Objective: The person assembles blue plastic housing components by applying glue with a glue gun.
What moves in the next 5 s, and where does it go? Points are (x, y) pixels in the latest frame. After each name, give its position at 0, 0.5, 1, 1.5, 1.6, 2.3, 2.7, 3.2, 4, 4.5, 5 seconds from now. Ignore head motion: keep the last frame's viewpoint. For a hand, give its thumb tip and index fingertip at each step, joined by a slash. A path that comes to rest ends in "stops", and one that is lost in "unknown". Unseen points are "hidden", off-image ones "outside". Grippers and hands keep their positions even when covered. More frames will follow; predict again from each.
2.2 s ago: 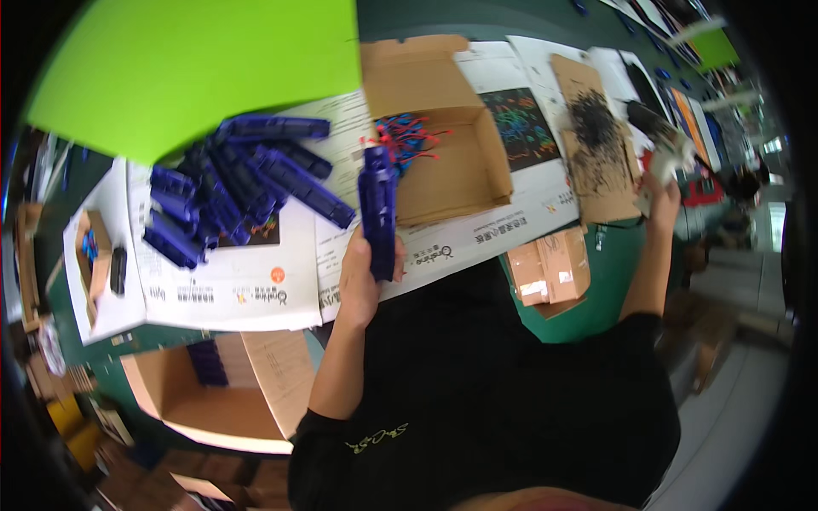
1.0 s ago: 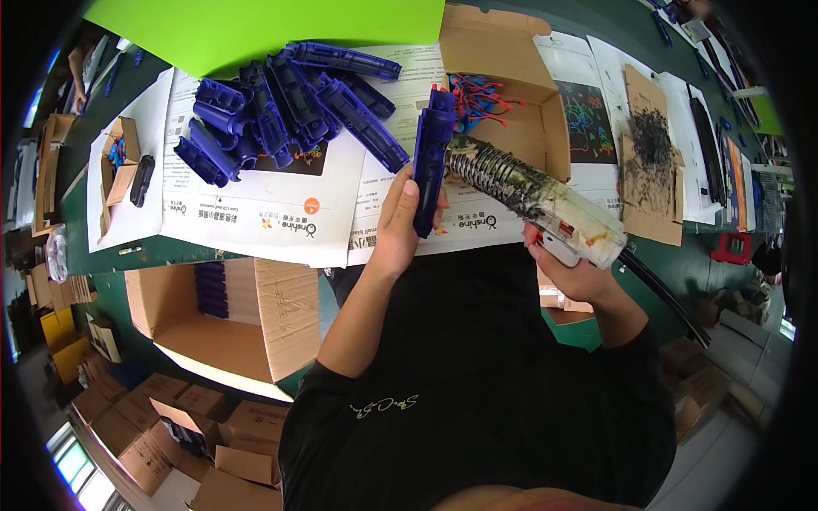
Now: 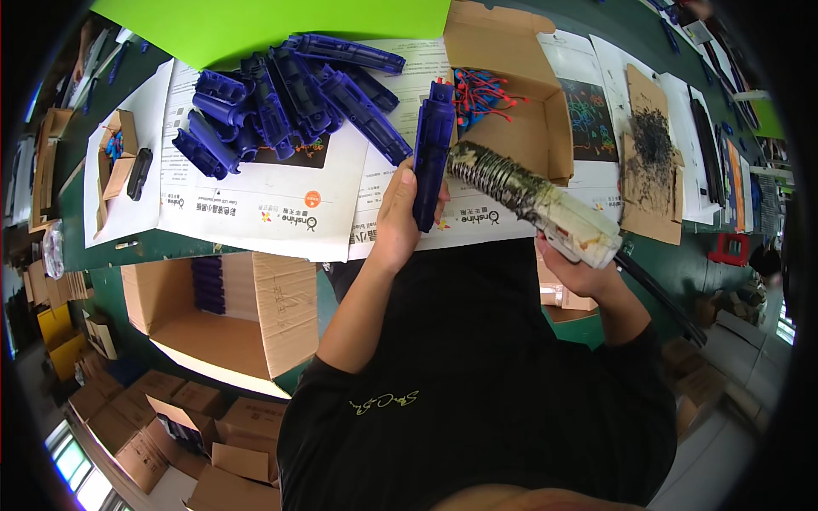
white hot glue gun: (552, 208) (561, 192) (568, 174) (614, 167) (671, 153) (658, 183) stops
blue plastic housing: (433, 156) (428, 157) (426, 158) (409, 159) (395, 158) (390, 157) (397, 160) (407, 160) (419, 165) (417, 172) (478, 121)
blue battery with red wire: hidden hidden hidden hidden hidden hidden (485, 122) (448, 191) (416, 168) (418, 166) (472, 132)
left hand: (404, 169)/(437, 160) (404, 169)/(440, 168) (405, 170)/(442, 167) (388, 174)/(429, 164) (378, 172)/(419, 158) (375, 167)/(413, 146) (381, 168)/(421, 148) (390, 165)/(429, 168) (402, 172)/(433, 158) (418, 178)/(438, 176) (436, 188)/(429, 150)
right hand: (540, 250)/(539, 222) (546, 234)/(541, 208) (552, 220)/(543, 191) (595, 221)/(606, 180) (662, 195)/(666, 176) (504, 154)/(502, 139) (485, 129)/(488, 113) (479, 168)/(470, 154) (413, 138)/(430, 129) (415, 166)/(428, 146) (486, 118)/(480, 95)

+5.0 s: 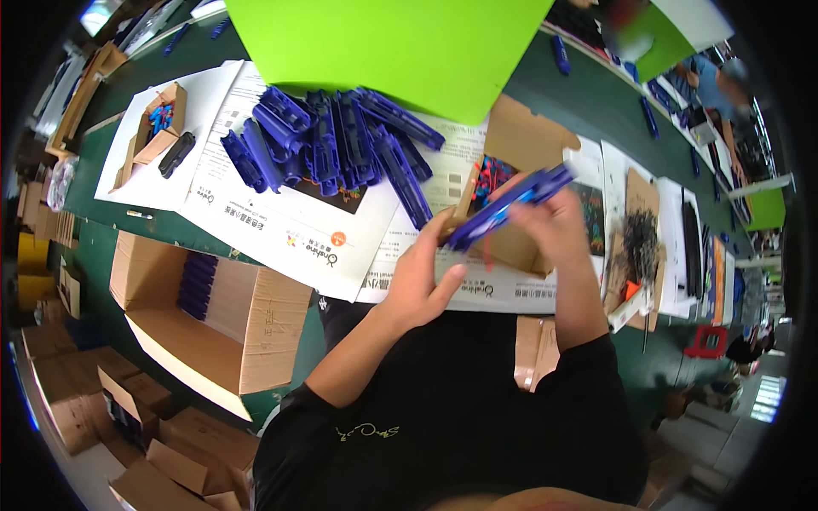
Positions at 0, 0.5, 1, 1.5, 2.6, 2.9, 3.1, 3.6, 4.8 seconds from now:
white hot glue gun: (642, 275) (642, 275) (642, 275) (645, 281) (693, 274) (626, 255) (579, 232) (548, 206) (541, 214)
blue plastic housing: (509, 208) (542, 95) (617, 151) stops
blue plastic housing: (404, 178) (404, 178) (404, 178) (428, 186) (441, 199) (440, 181) (443, 190) (448, 191) (453, 193)
blue battery with red wire: (501, 215) (578, 177) (624, 154) stops
left hand: (457, 254)/(457, 222) (440, 257)/(441, 239) (422, 219)/(405, 213) (412, 226)/(394, 228) (405, 217)/(435, 220) (405, 218)/(430, 219) (405, 224)/(433, 225) (410, 225)/(437, 227) (412, 225)/(441, 223)
right hand: (509, 205)/(508, 185) (557, 87)/(565, 103) (672, 251)/(665, 273) (640, 298)/(633, 320) (671, 299)/(681, 274) (603, 299)/(604, 258) (556, 279)/(555, 249) (532, 252)/(527, 243) (536, 258)/(537, 241)

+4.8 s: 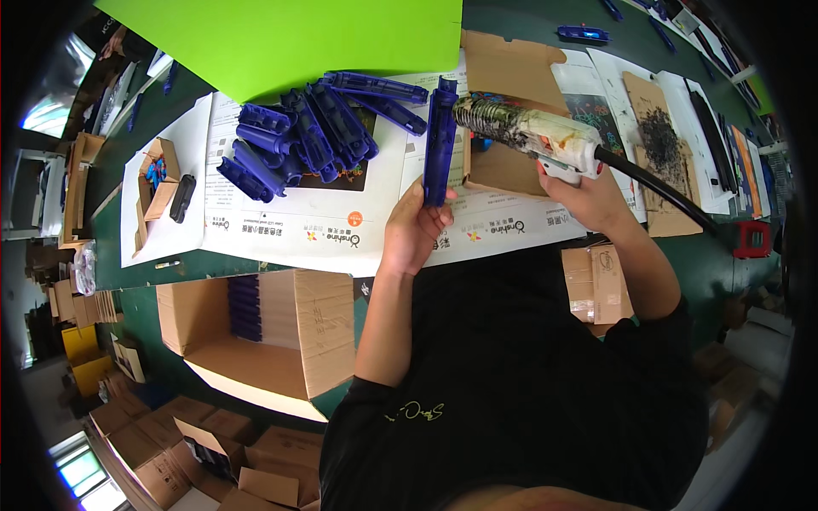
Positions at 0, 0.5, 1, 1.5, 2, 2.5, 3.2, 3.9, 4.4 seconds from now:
white hot glue gun: (537, 133) (549, 121) (683, 164) (672, 176) stops
blue plastic housing: (440, 141) (447, 142) (393, 137) (394, 144) (402, 141) (420, 141) (438, 144) (447, 148) (513, 23)
blue battery with red wire: hidden hidden hidden hidden (553, 133) (480, 193) (441, 136) (447, 137) (524, 14)
left hand: (416, 187)/(445, 175) (425, 188)/(450, 175) (389, 185)/(412, 170) (390, 189)/(414, 177) (396, 186)/(420, 176) (405, 187)/(432, 175) (415, 189)/(443, 174) (427, 204)/(453, 178) (419, 193)/(420, 173)
right hand: (549, 181)/(545, 163) (552, 177)/(545, 139) (689, 178)/(683, 170) (505, 156)/(518, 146) (549, 147)/(551, 131) (500, 183)/(478, 172) (452, 126)/(444, 113) (448, 132)/(441, 116) (532, 14)/(530, 9)

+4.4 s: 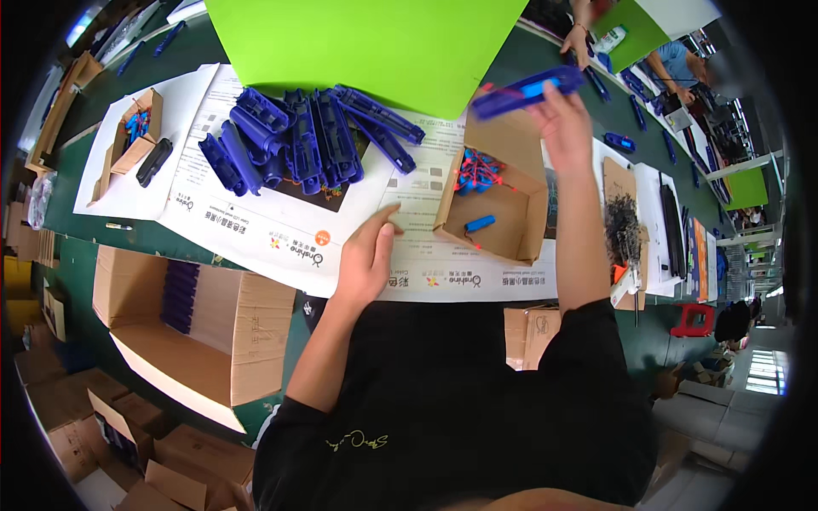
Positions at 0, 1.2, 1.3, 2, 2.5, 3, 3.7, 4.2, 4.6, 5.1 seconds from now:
white hot glue gun: (628, 258) (628, 258) (629, 263) (627, 250) (658, 246) (534, 236) (512, 260) (510, 260) (511, 252) (561, 225)
blue plastic housing: (528, 93) (554, 104) stops
blue plastic housing: (381, 115) (375, 116) (375, 120) (394, 227) (385, 204) (415, 215) (407, 214) (411, 212) (408, 210) (386, 210)
blue battery with red wire: (539, 88) (561, 107) stops
left hand: (394, 228)/(398, 208) (390, 136)/(403, 122) (384, 138)/(395, 131) (388, 246)/(374, 223) (374, 214)/(404, 224) (388, 223)/(424, 235) (384, 224)/(413, 243) (383, 223)/(414, 235) (384, 223)/(417, 231) (361, 219)/(403, 224)
right hand: (547, 90)/(546, 85) (637, 288)/(632, 300) (619, 289)/(612, 308) (616, 276)/(624, 273) (641, 286)/(644, 254) (525, 288)/(518, 253) (508, 306)/(498, 284) (502, 293)/(507, 276) (505, 285)/(504, 258) (555, 273)/(557, 232)

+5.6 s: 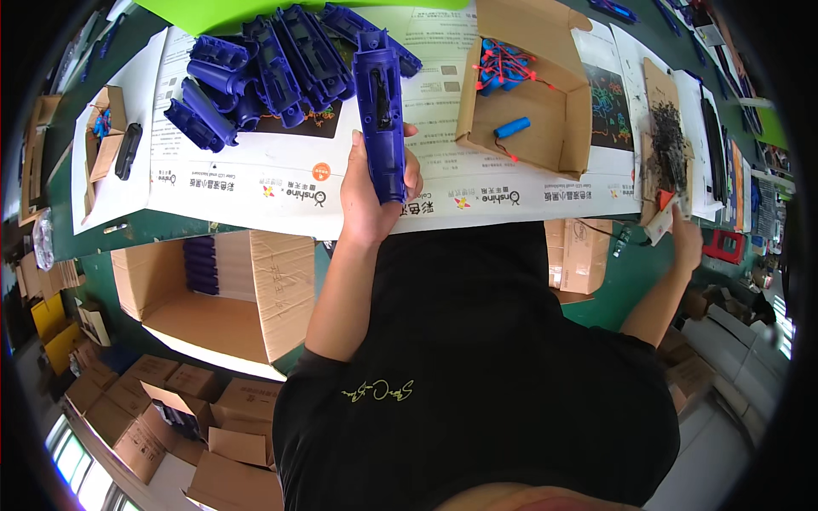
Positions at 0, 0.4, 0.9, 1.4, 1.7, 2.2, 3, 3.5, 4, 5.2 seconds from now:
white hot glue gun: (672, 176) (681, 188) (681, 188) (681, 188) (681, 188) (681, 188) (681, 188) (681, 188) (681, 188) (685, 193)
blue plastic housing: (381, 118) (389, 123) (434, 131) (450, 144) (453, 153) outside (627, 23) stops
blue plastic housing: (351, 27) (351, 27) (351, 27) (351, 27) (351, 27) (351, 27) (357, 39) (412, 83) (416, 116) (425, 115)
blue battery with red wire: (511, 128) (511, 128) (515, 141) (447, 136) (439, 146) outside outside stops
left hand: (355, 131)/(411, 128) (353, 139)/(409, 134) (397, 143)/(440, 149) (413, 155)/(443, 171) (444, 168)/(453, 175) (430, 145)/(427, 124) (424, 139)/(428, 132) (415, 136)/(423, 105) (407, 130)/(429, 118) (420, 136)/(440, 118)
right hand: (687, 210)/(688, 212) (543, 133)/(538, 115) (530, 132)/(513, 118) (456, 132)/(457, 106) (449, 150)/(437, 123) outside (386, 49)/(411, 32) (453, 120)/(462, 91) (691, 208)/(697, 226) (658, 212)/(664, 212)

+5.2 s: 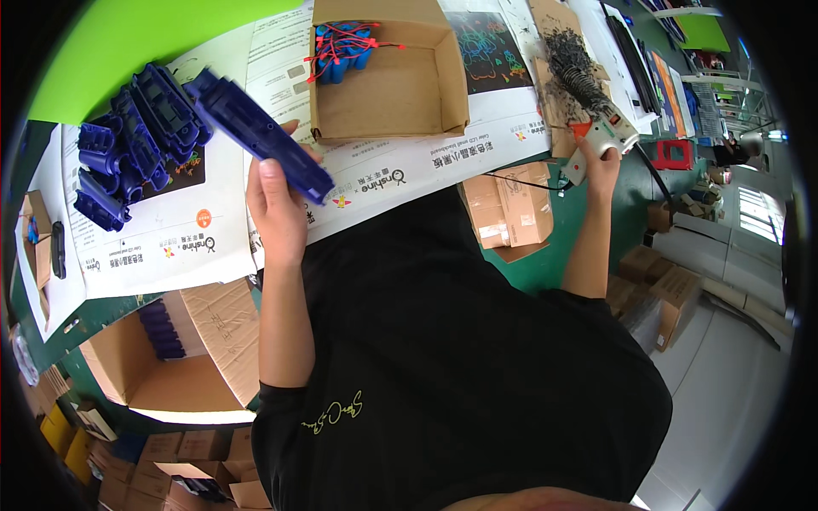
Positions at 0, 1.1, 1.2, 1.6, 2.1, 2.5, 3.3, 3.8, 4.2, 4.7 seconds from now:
white hot glue gun: (597, 110) (426, 119) (430, 110) (431, 162) (454, 135) (462, 100) (468, 99) (600, 64) (593, 102) (593, 102)
blue plastic housing: (259, 135) (292, 131) (295, 130) (291, 130) (300, 129) (300, 130) (301, 129) (218, 163) (229, 146) (224, 159)
left hand: (264, 157)/(291, 128) (263, 156)/(315, 126) (265, 157)/(319, 129) (265, 157)/(317, 140) (270, 157)/(324, 153) (271, 154)/(322, 131) (274, 155)/(317, 131) (206, 186)/(242, 139) (214, 169)/(255, 124) (207, 184)/(241, 143)
right hand: (580, 140)/(587, 139) (475, 179)/(447, 130) (467, 177)/(441, 132) (467, 205)/(446, 179) (474, 188)/(456, 158) (477, 164)/(458, 132) (478, 163)/(454, 104) (606, 104)/(590, 79) (588, 82)/(591, 88) (360, 71)/(369, 59)

